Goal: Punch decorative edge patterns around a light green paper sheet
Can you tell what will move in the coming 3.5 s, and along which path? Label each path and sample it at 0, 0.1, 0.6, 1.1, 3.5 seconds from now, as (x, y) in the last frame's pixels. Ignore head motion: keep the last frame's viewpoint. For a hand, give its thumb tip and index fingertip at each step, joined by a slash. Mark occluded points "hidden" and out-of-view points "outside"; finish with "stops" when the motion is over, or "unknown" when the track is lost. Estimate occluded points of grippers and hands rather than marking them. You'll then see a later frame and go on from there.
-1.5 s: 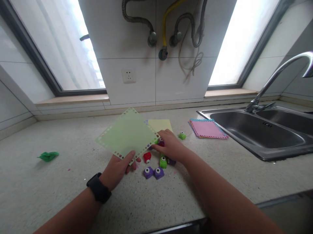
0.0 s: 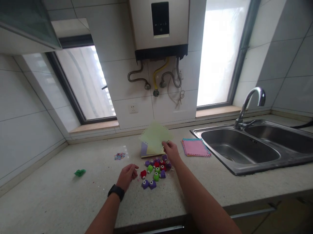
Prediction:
light green paper sheet with punched edges: (156, 136) (159, 132) (162, 116) (166, 109) (198, 143)
left hand: (136, 164)/(139, 168) (137, 165)/(139, 169) (138, 169)/(139, 170) (137, 178)/(136, 171) (135, 202)/(133, 185)
right hand: (163, 142)/(164, 146) (165, 137)/(165, 142) (167, 123)/(168, 128) (172, 118)/(172, 121) (204, 139)/(205, 140)

